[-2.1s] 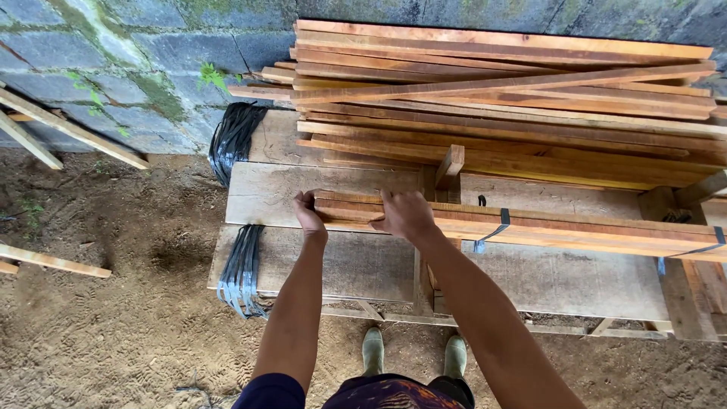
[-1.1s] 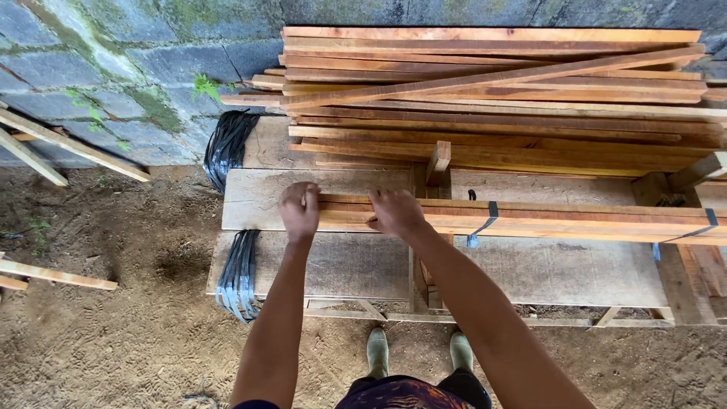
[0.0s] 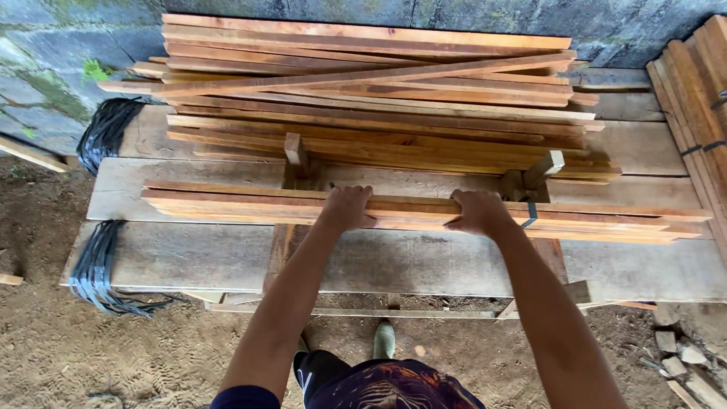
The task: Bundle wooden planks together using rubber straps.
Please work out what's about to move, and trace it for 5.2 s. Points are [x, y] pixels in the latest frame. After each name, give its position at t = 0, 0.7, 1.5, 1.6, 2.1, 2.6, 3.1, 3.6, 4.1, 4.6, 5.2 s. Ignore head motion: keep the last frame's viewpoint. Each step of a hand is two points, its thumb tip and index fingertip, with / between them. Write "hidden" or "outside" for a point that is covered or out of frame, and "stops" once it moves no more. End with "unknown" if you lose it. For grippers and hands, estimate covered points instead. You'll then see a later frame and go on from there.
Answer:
strapped bundle of wooden planks: [418, 212] [428, 213] [423, 199] [423, 199] [419, 207] [422, 205] [422, 210] [425, 206] [426, 204] [430, 186] [427, 185]
left hand: [372, 224]/[366, 196] [384, 220]/[372, 195] [383, 181]/[373, 171] [382, 179]/[372, 171] [381, 176]/[373, 179] [405, 195]/[402, 172] [370, 202]/[362, 179] [344, 228]/[376, 196] [351, 214]/[374, 190] [349, 189]/[358, 167] [392, 196]/[398, 165]
right hand: [447, 227]/[453, 205] [455, 220]/[466, 200] [442, 189]/[458, 172] [440, 187]/[457, 172] [435, 182]/[449, 182] [407, 186]/[407, 171] [480, 204]/[491, 185] [489, 229]/[477, 193] [498, 221]/[479, 192] [509, 201]/[502, 172] [427, 198]/[427, 170]

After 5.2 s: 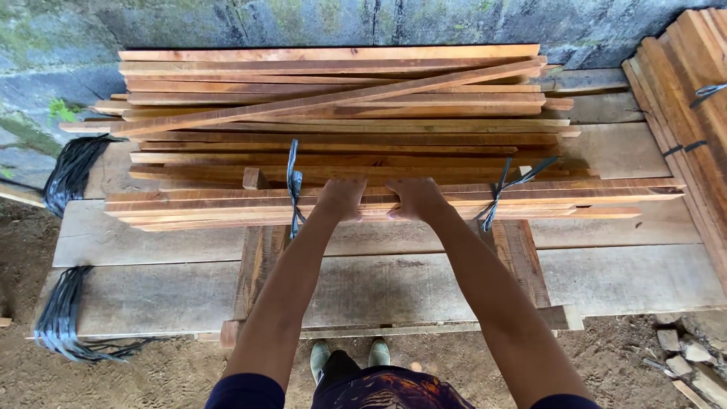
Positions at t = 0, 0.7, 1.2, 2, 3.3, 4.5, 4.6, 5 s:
strapped bundle of wooden planks: [392, 203] [386, 203] [379, 212] [368, 209] [399, 212] [408, 209] stops
left hand: [357, 217]/[362, 185] [351, 216]/[362, 184] [253, 225]/[240, 186] [224, 224]/[229, 190] [309, 216]/[290, 175] [369, 222]/[371, 191] [370, 222]/[368, 193] [379, 220]/[363, 196]
right hand: [392, 218]/[391, 188] [392, 217]/[392, 191] [355, 227]/[361, 182] [285, 222]/[296, 195] [361, 230]/[358, 194] [453, 219]/[450, 192] [451, 218]/[453, 193] [442, 218]/[459, 194]

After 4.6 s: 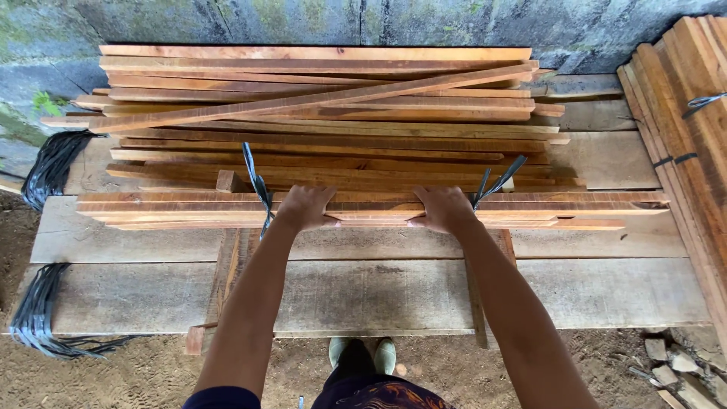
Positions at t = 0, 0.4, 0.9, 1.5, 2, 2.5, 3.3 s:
strapped bundle of wooden planks: [370, 209] [371, 208] [370, 240] [364, 251] [361, 247] [363, 237] [375, 239]
left hand: [332, 223]/[333, 192] [341, 221]/[326, 196] [340, 251]/[323, 227] [337, 244]/[325, 218] [332, 242]/[322, 218] [334, 233]/[323, 208] [326, 247]/[326, 260]
right hand: [412, 222]/[417, 196] [403, 222]/[424, 197] [405, 255]/[426, 230] [401, 247]/[417, 216] [401, 241]/[416, 216] [402, 230]/[416, 208] [382, 210]/[412, 229]

